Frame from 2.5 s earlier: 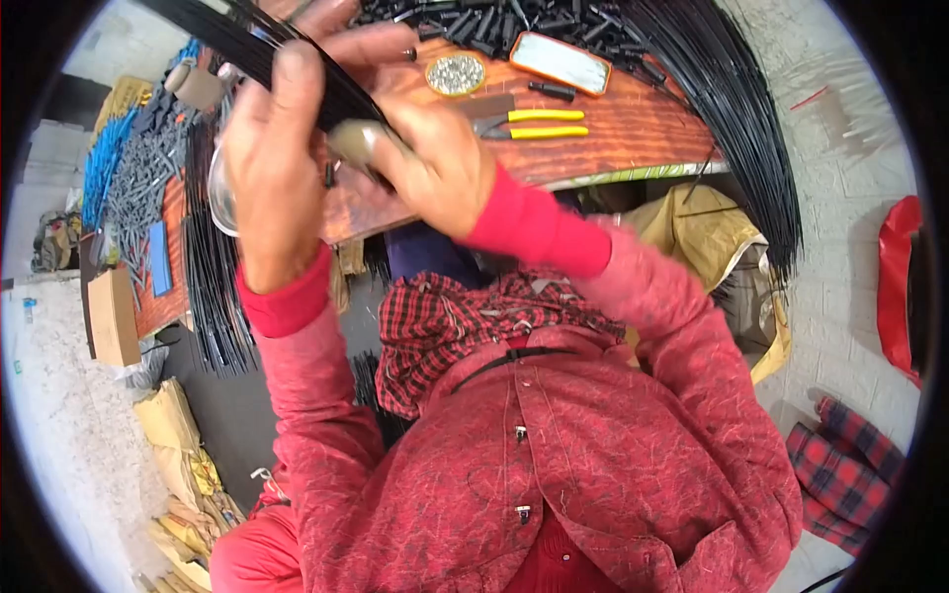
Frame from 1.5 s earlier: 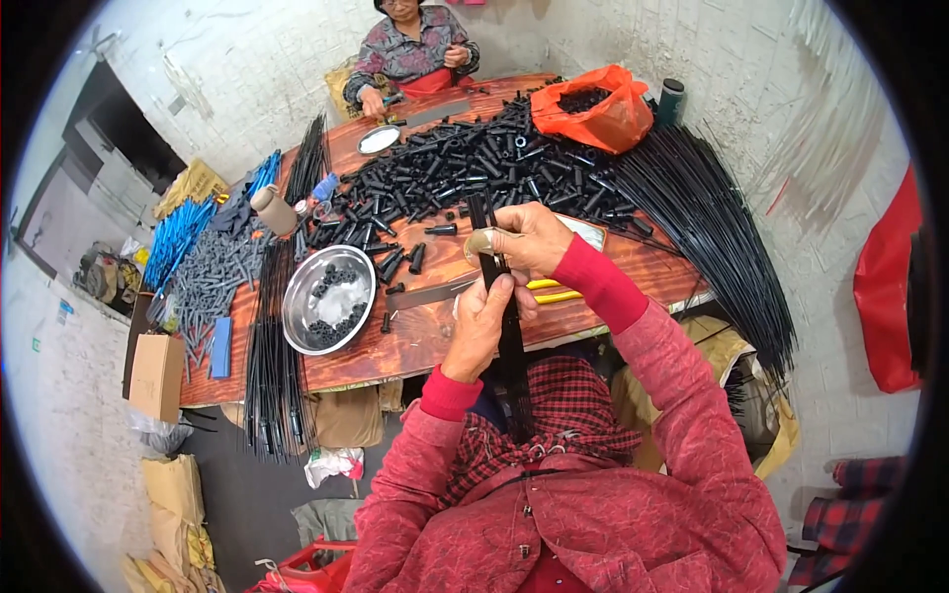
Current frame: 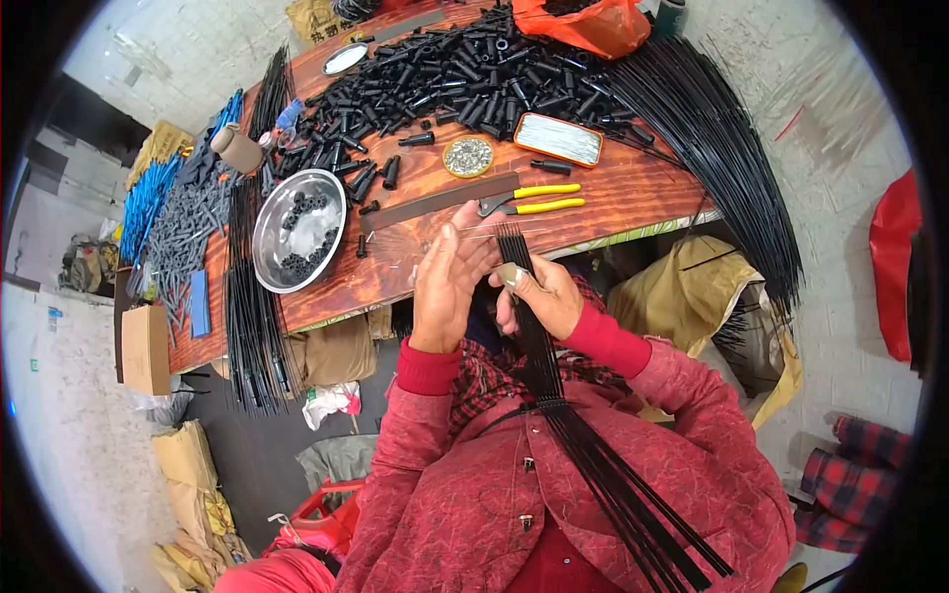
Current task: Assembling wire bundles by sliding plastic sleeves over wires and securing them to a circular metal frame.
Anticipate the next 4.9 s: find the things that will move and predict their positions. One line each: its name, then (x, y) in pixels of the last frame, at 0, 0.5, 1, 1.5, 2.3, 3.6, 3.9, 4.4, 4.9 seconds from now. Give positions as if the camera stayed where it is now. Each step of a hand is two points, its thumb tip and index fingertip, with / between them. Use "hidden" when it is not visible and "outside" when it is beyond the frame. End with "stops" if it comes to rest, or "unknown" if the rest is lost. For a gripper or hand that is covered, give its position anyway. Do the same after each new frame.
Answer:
bundle of long black wire ribs: (549, 400) (544, 400) (547, 400) (547, 400) (549, 378) (552, 378) (546, 383) stops
black tapered plastic sleeve: (391, 172) (391, 172) (391, 172) (391, 172) (399, 165) (409, 175) (414, 225) (411, 230) (418, 233)
small black notched plastic hub: hidden hidden hidden hidden hidden (435, 179) (450, 230) (449, 230) (453, 237)
left hand: (444, 224)/(472, 207) (472, 232)/(488, 221) (475, 237)/(484, 222) (470, 244)/(480, 230) (389, 176)/(384, 169) (428, 182)/(427, 183) (440, 230)/(452, 223) (440, 234)/(450, 220) (443, 240)/(454, 228)
right hand: (510, 268)/(497, 281) (511, 261)/(492, 271) (522, 252)/(504, 260) (501, 266)/(493, 269) (507, 250)/(505, 256) (510, 250)/(504, 262) (500, 260)/(488, 270) (500, 269)/(485, 274) (496, 268)/(481, 272)

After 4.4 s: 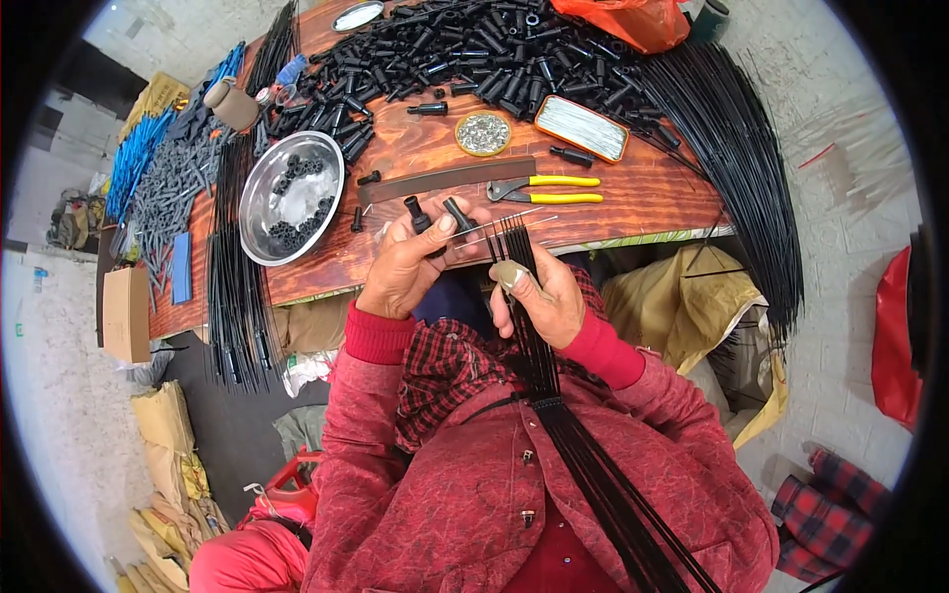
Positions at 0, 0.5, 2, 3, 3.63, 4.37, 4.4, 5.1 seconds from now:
black tapered plastic sleeve: (418, 215) (427, 218) (428, 238) (404, 258) (413, 248) (427, 243) stops
left hand: (448, 218)/(460, 203) (450, 226)/(463, 213) (448, 243)/(456, 220) (443, 260)/(450, 225) (456, 253)/(454, 221) (468, 241)/(464, 218) stops
right hand: (513, 268)/(493, 267) (509, 265)/(489, 264) (489, 274)/(478, 271) (493, 267)/(479, 264) (489, 268)/(478, 259) (495, 264)/(481, 251) (496, 263)/(480, 253) (501, 259)/(473, 271)

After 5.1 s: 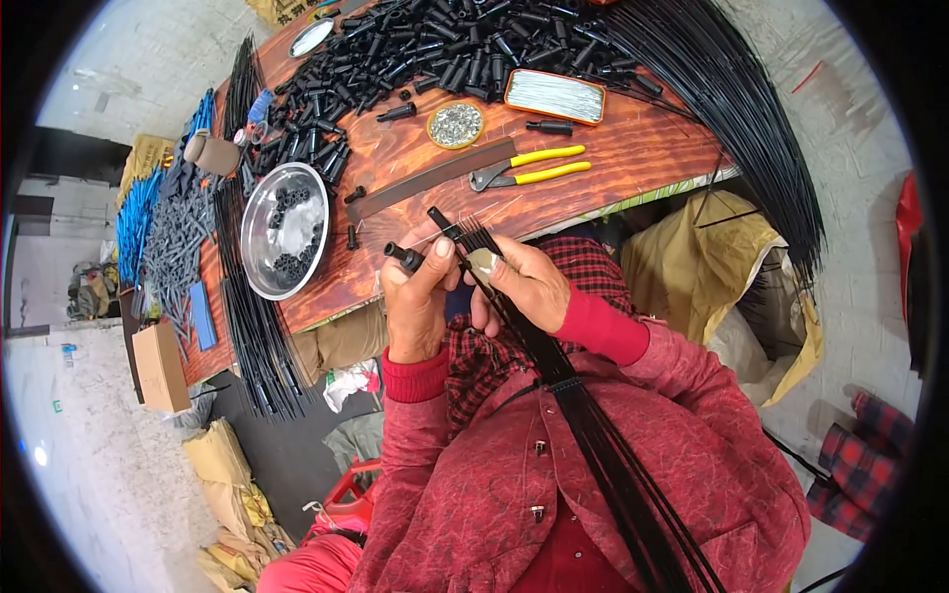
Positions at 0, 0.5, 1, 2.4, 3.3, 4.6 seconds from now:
black tapered plastic sleeve: (403, 256) (402, 258) (401, 260) (397, 269) (393, 281) (401, 275)
left hand: (446, 243)/(448, 221) (450, 237)/(448, 216) (446, 242)/(444, 221) (449, 247)/(438, 224) (443, 259)/(435, 236) (447, 255)/(445, 231)
right hand: (488, 254)/(466, 269) (486, 255)/(481, 242) (478, 263)/(468, 247) (473, 266)/(470, 257) (469, 274)/(457, 267) (478, 263)/(461, 259)

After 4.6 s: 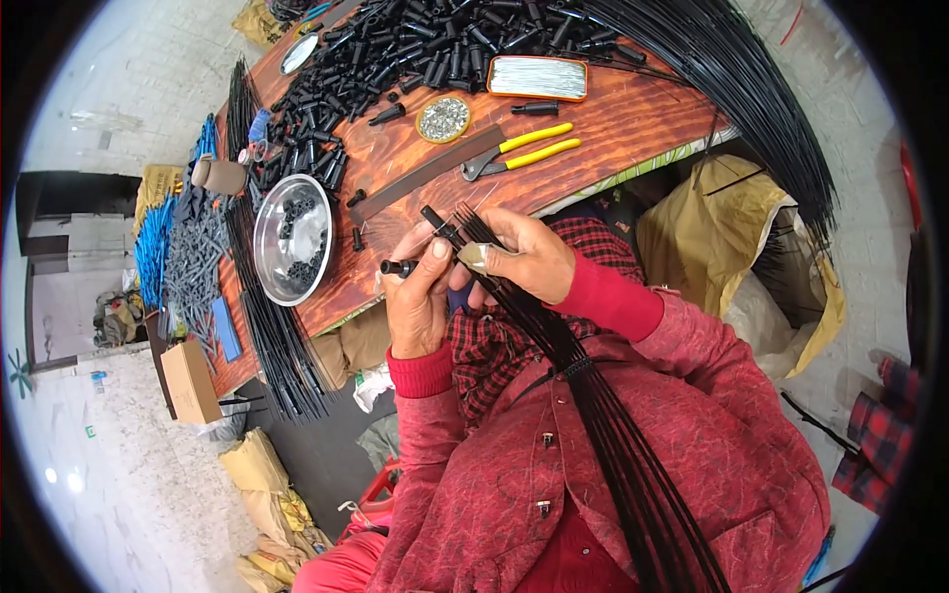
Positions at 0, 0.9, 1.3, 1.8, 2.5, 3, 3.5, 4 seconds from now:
black tapered plastic sleeve: (397, 268) (387, 274) (376, 283) (397, 273) (399, 249) (402, 246) (377, 210) (387, 209)
left hand: (438, 245)/(438, 222) (425, 243)/(427, 227) (413, 245)/(411, 253) (437, 240)/(431, 243) (435, 229)/(434, 244) (435, 230)/(441, 230) (371, 212)/(387, 188) (382, 210)/(402, 187)

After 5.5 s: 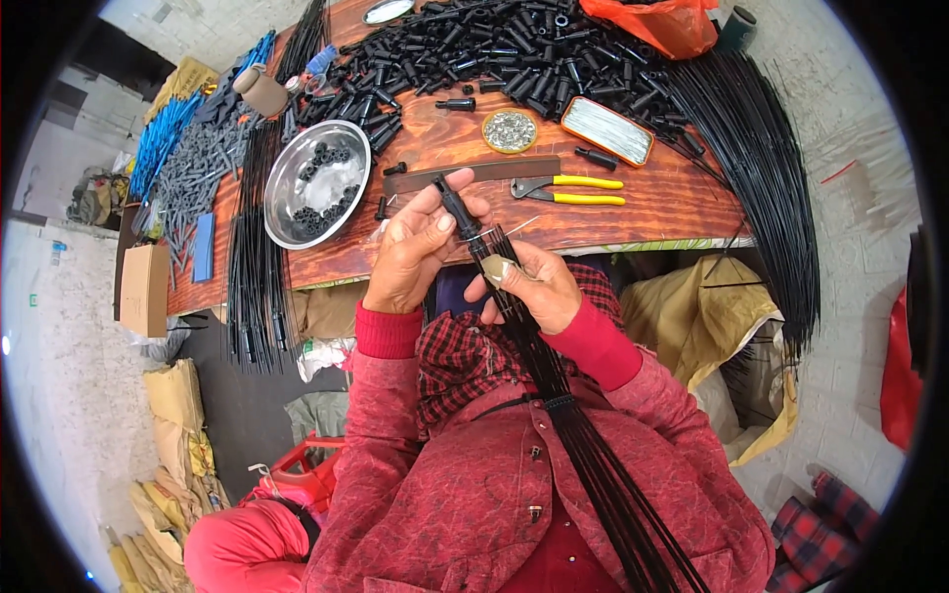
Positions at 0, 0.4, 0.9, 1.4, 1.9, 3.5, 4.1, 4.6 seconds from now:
black tapered plastic sleeve: (455, 205) (453, 206) (455, 208) (457, 209) (450, 213) (453, 213) (446, 221) (468, 184)
left hand: (452, 213)/(466, 177) (454, 215)/(461, 177) (455, 218)/(464, 176) (463, 223)/(464, 180) (463, 249)/(456, 185) (468, 248)/(457, 193) (459, 262)/(453, 198) (465, 229)/(451, 172)
right hand: (497, 261)/(479, 262) (497, 259)/(478, 262) (497, 260)/(477, 261) (496, 261)/(475, 259) (494, 262)/(473, 268) (494, 261)/(475, 268) (492, 269)/(470, 277) (500, 230)/(480, 226)

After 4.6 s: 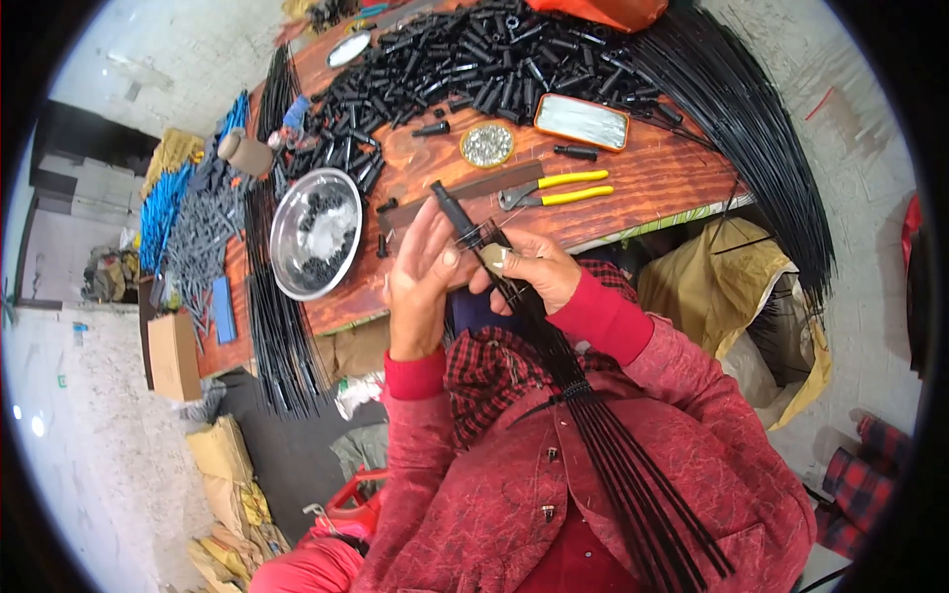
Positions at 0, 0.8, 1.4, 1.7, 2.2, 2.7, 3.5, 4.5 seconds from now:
bundle of long black wire ribs: (574, 388) (459, 225) (447, 249) (443, 254) (452, 266) (450, 266) (443, 273) (444, 274)
black tapered plastic sleeve: (454, 212) (421, 147) (406, 165) (399, 176) (393, 188) (397, 198) (392, 207) (389, 211)
left hand: (457, 257)/(436, 204) (451, 195)/(425, 172) (422, 193)/(410, 176) (423, 206)/(416, 196) (416, 217)/(406, 205) (412, 224)/(400, 199) (404, 234)/(390, 205) (416, 248)/(401, 207)
right hand: (492, 250)/(474, 249) (446, 190)/(445, 160) (437, 215)/(440, 176) (441, 226)/(442, 183) (454, 227)/(457, 222) (444, 226)/(446, 228) (439, 240)/(446, 239) (444, 248)/(446, 240)

